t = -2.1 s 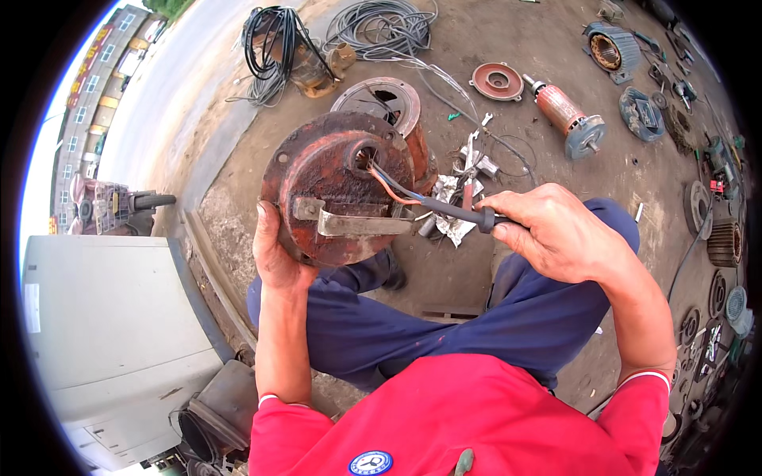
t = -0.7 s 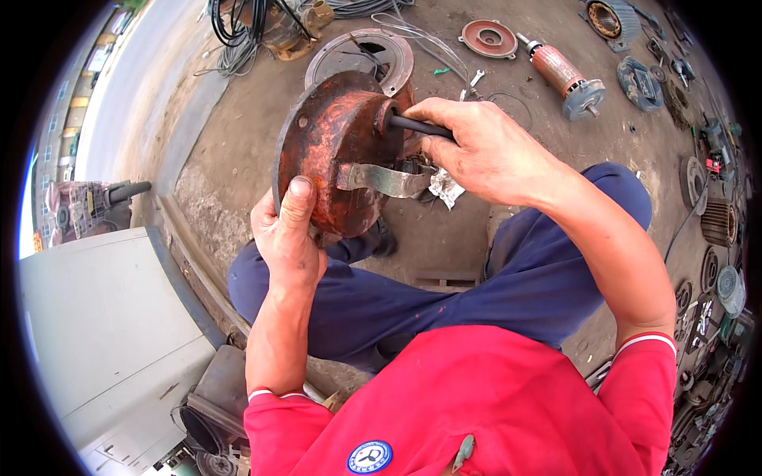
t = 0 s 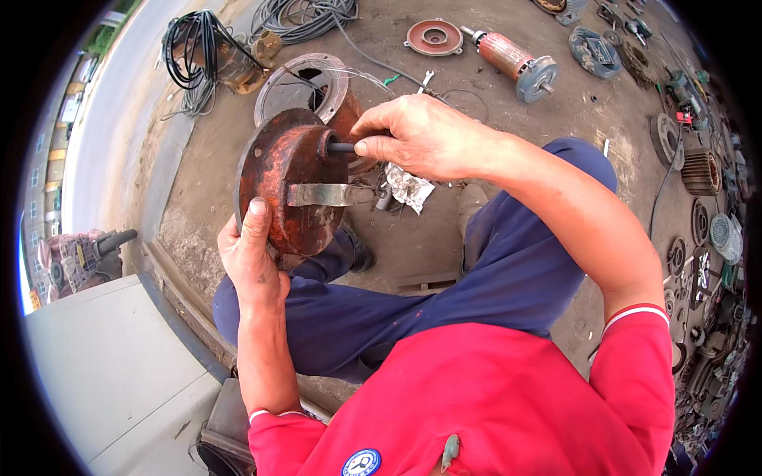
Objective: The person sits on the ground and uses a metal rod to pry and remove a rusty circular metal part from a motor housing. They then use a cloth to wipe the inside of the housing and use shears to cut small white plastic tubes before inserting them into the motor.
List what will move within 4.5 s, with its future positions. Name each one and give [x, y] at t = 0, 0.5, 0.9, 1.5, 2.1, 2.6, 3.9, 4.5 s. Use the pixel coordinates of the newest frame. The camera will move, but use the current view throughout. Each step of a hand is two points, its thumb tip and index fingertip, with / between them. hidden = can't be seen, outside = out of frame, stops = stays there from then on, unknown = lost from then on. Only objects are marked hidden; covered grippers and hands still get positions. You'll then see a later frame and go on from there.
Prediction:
rusty round pump cover with handle: [292, 182] [254, 192] [224, 268] [186, 231] [208, 149] [185, 142] [305, 156] [291, 166]
grey power cable: [342, 148] [338, 174] [337, 307] [285, 268] [309, 93] [288, 69] [379, 109] [360, 123]
brass gland nut: hidden hidden [420, 95] [444, 122] [445, 138] [393, 110] [354, 110] [344, 129]
left hand: [251, 202]/[270, 188] [189, 248]/[196, 207] [166, 319]/[158, 290] [140, 292]/[135, 272] [139, 227]/[153, 176] [130, 235]/[139, 180] [257, 171]/[284, 155] [275, 204]/[287, 189]
right hand: [367, 147]/[366, 138] [500, 99]/[490, 95] [426, 101]/[421, 89] [433, 112]/[435, 119] [462, 144]/[440, 131] [395, 141]/[386, 126] [365, 125]/[363, 97] [355, 147]/[347, 118]

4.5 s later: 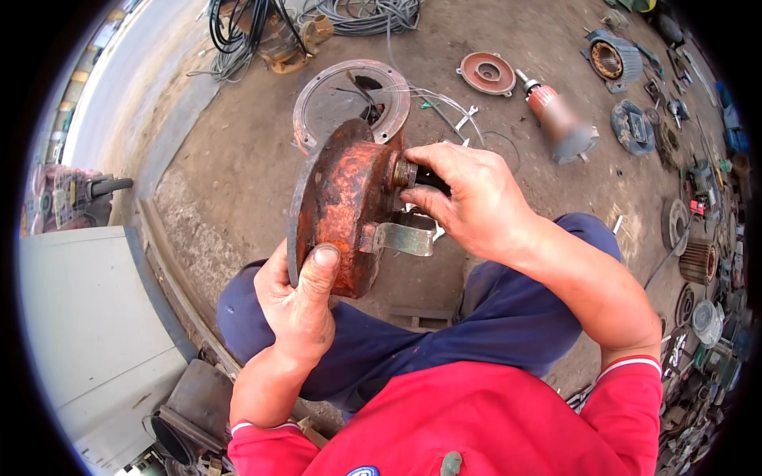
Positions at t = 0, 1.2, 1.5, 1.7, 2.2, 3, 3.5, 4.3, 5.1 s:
rusty round pump cover with handle: [345, 206] [350, 201] [343, 203] [344, 199] [342, 205] [333, 214] [331, 212] [374, 205] [353, 215]
grey power cable: [431, 178] [422, 174] [436, 171] [422, 162] [418, 166] [410, 172] [386, 163] [349, 151] [334, 163]
left hand: [323, 253]/[330, 225] [335, 263]/[332, 227] [329, 256]/[332, 238] [336, 260]/[332, 259] [332, 242]/[340, 222] [327, 256]/[324, 268] [292, 256]/[301, 224] [394, 270]/[357, 273] [398, 280]/[346, 288]
right hand: [412, 196]/[413, 162] [428, 175]/[422, 149] [413, 192]/[411, 141] [412, 182]/[416, 160] [436, 175]/[425, 154] [392, 177]/[401, 163] [381, 163]/[387, 194] [426, 189]/[435, 169] [422, 201]/[435, 166]

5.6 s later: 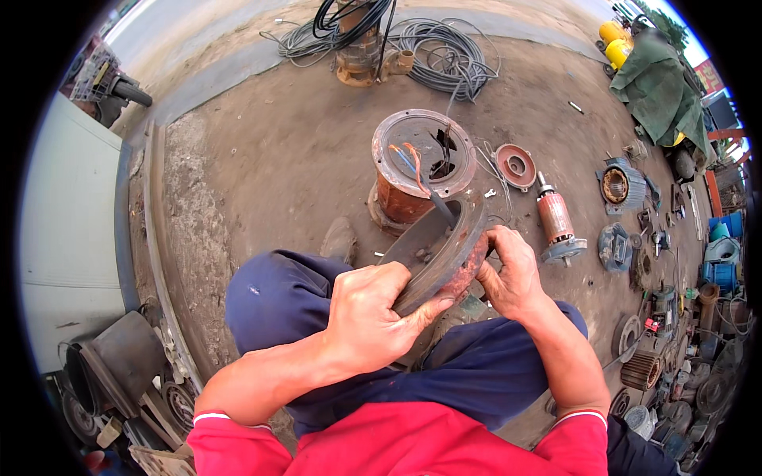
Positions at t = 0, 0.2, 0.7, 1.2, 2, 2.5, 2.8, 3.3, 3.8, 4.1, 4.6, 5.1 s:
rusty round pump cover with handle: [443, 252] [448, 253] [451, 254] [453, 253] [458, 261] [445, 260] [442, 268] [440, 258] [445, 268] [445, 263] [439, 277] [439, 266]
grey power cable: [443, 208] [450, 208] [453, 210] [454, 207] [449, 206] [492, 259] [480, 275] [478, 259] [487, 267] [486, 274] [480, 283] [479, 267]
brass gland nut: hidden hidden hidden hidden [489, 254] [484, 258] [475, 274] [473, 260] [480, 268] [477, 273] [471, 284] [466, 268]
left hand: [446, 305]/[407, 298] [449, 305]/[406, 301] [447, 306]/[419, 296] [451, 304]/[414, 302] [455, 309]/[425, 304] [455, 273]/[436, 256] [448, 287]/[431, 289] [448, 289]/[427, 284] [456, 292]/[445, 272] [448, 298]/[442, 284] [438, 321]/[430, 306] [440, 299]/[431, 287]
right hand: [468, 257]/[476, 243] [486, 248]/[469, 255] [492, 247]/[470, 259] [494, 247]/[470, 261] [485, 264]/[487, 258] [485, 265]/[488, 258] [481, 283]/[480, 274] [474, 268]/[477, 261] [484, 270]/[485, 263] [486, 280]/[485, 272] [479, 290]/[482, 284] [475, 275]/[480, 262]

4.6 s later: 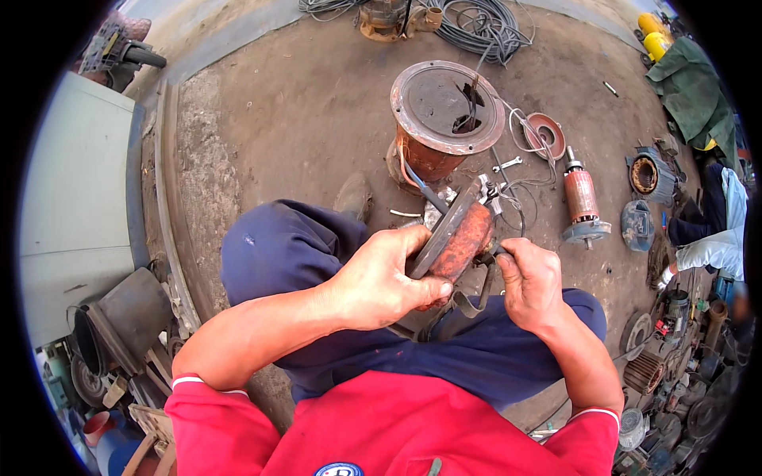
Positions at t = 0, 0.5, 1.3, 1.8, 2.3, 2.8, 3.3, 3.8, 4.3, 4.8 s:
rusty round pump cover with handle: [455, 238] [456, 226] [483, 234] [454, 225] [442, 233] [438, 235] [439, 233] [437, 234] [435, 230] [437, 237]
grey power cable: [500, 250] [500, 232] [470, 184] [503, 243] hidden hidden hidden hidden hidden hidden
brass gland nut: [489, 250] [486, 232] [514, 244] [480, 231] [463, 214] hidden hidden hidden hidden hidden
left hand: [449, 287]/[442, 270] [454, 263]/[445, 248] [475, 274]/[467, 256] [453, 256]/[440, 249] [438, 245]/[426, 224] [429, 234]/[424, 209] stops
right hand: [497, 258]/[502, 251] [495, 240]/[501, 228] [497, 260]/[515, 231] [472, 243]/[489, 231] [453, 235]/[474, 227] [454, 222]/[457, 226] [455, 225]/[466, 223] [450, 228]/[467, 220] [450, 228]/[466, 219] [447, 230]/[464, 225]

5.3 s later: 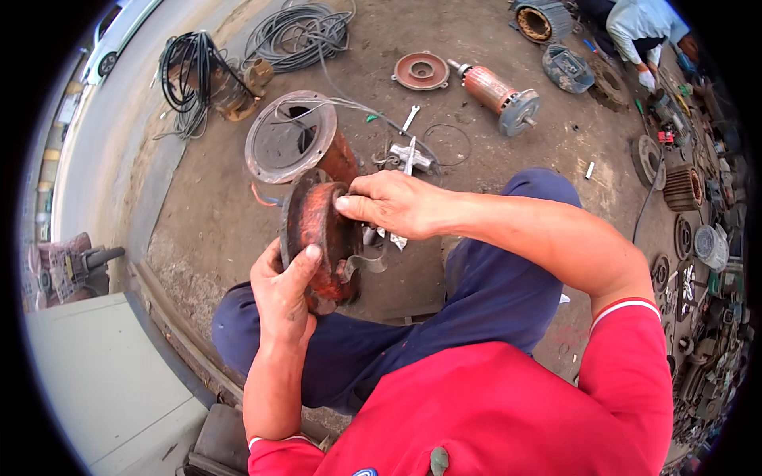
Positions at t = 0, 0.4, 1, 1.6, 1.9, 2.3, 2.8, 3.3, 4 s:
rusty round pump cover with handle: [319, 236] [318, 240] [323, 234] [324, 243] [335, 231] [338, 183] [328, 169] [323, 154] [331, 177]
grey power cable: [272, 199] [273, 209] [275, 196] [361, 228] [376, 238] [400, 209] [397, 193] [401, 178] [400, 211]
brass gland nut: hidden hidden hidden [339, 218] [352, 223] [372, 194] [366, 164] [369, 146] [372, 179]
silver adjustable wrench: [563, 207] [563, 207] [563, 207] [563, 207] [547, 225] [561, 219] [590, 205] [651, 175] [435, 166]
left hand: [313, 248]/[311, 235] [317, 251]/[314, 240] [316, 251]/[310, 235] [310, 245]/[304, 231] [320, 237]/[316, 236] [325, 184]/[312, 206] [312, 149]/[312, 166] [307, 128]/[320, 139] [328, 155]/[326, 171]
right hand: [336, 212]/[361, 212] [342, 212]/[366, 215] [337, 203]/[357, 215] [540, 254]/[544, 248] [528, 237]/[541, 234] [539, 228]/[542, 231] [560, 222]/[551, 221] [653, 89]/[630, 98] [454, 179]/[447, 155]

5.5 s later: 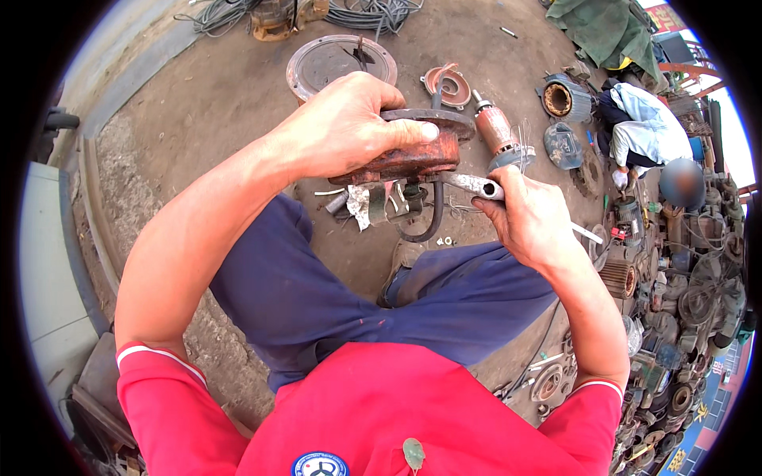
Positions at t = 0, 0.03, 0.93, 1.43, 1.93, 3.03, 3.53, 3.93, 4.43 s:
rusty round pump cover with handle: [411, 145] [410, 146] [418, 146] [416, 143] [420, 155] [422, 154] [425, 156] [417, 144] [422, 149]
grey power cable: [438, 212] [438, 213] [445, 214] [457, 212] [441, 217] [444, 212] [454, 214] [459, 205] [462, 207]
brass gland nut: [433, 177] [433, 178] [445, 183] [452, 180] [442, 187] [442, 186] [452, 187] stops
silver adjustable wrench: [500, 193] [499, 193] [504, 208] [488, 192] [503, 207] [509, 216] [508, 207] [482, 193] [503, 203]
left hand: [426, 137]/[397, 142] [425, 138]/[397, 142] [438, 139]/[407, 147] [428, 122]/[399, 134] [434, 149]/[401, 151] [427, 150]/[394, 150] [437, 154]/[407, 158] [430, 119]/[414, 128] [436, 133]/[402, 146]
right hand: [479, 204]/[499, 188] [480, 203]/[501, 188] [486, 213]/[504, 195] [460, 212]/[481, 187] [493, 214]/[510, 199] [494, 220]/[512, 201] [485, 215]/[504, 189] [451, 215]/[470, 185] [483, 219]/[504, 193]

